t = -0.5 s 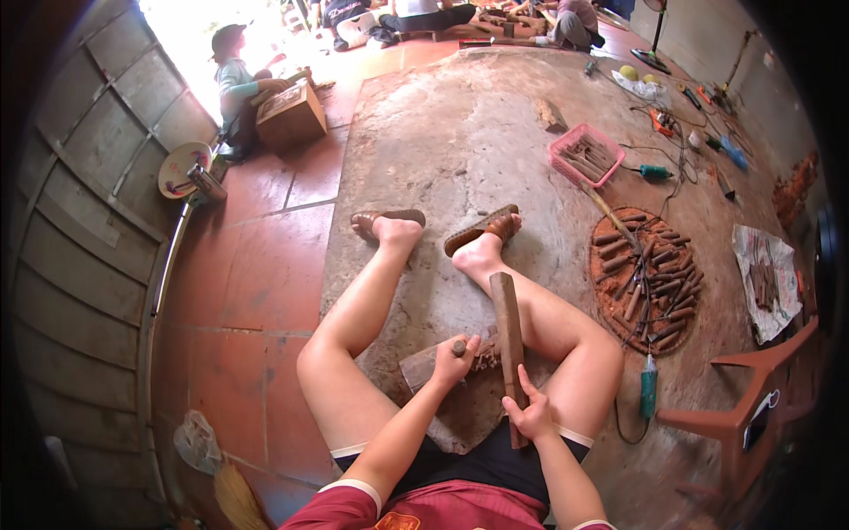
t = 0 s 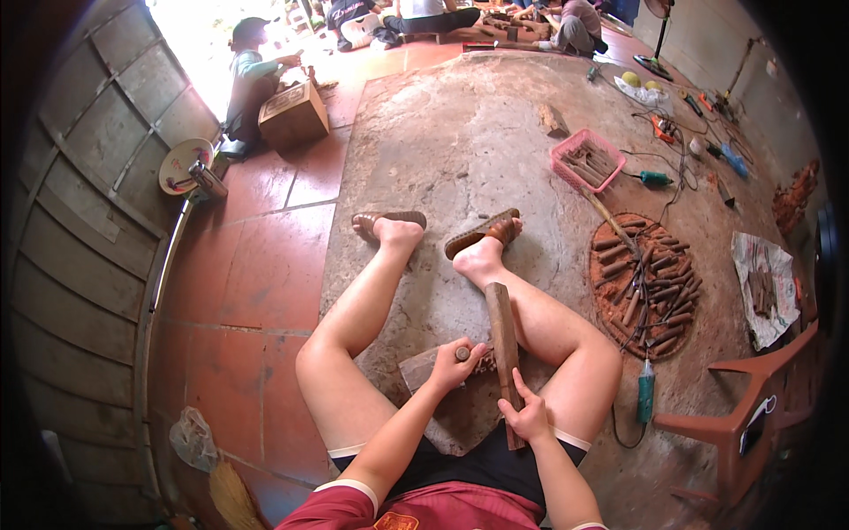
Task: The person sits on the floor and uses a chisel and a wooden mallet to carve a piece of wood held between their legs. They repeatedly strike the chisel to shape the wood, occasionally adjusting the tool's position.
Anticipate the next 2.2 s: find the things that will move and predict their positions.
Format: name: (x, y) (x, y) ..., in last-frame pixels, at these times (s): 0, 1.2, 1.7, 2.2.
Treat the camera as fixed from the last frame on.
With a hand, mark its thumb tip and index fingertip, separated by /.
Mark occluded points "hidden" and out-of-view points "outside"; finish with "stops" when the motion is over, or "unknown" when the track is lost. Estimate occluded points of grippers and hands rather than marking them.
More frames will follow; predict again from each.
long wooden mallet stick: (507, 362) (492, 374) (499, 374) (503, 377)
right hand: (501, 403)/(516, 370) (488, 408)/(502, 371) (504, 427)/(525, 393) (555, 461)/(589, 431)

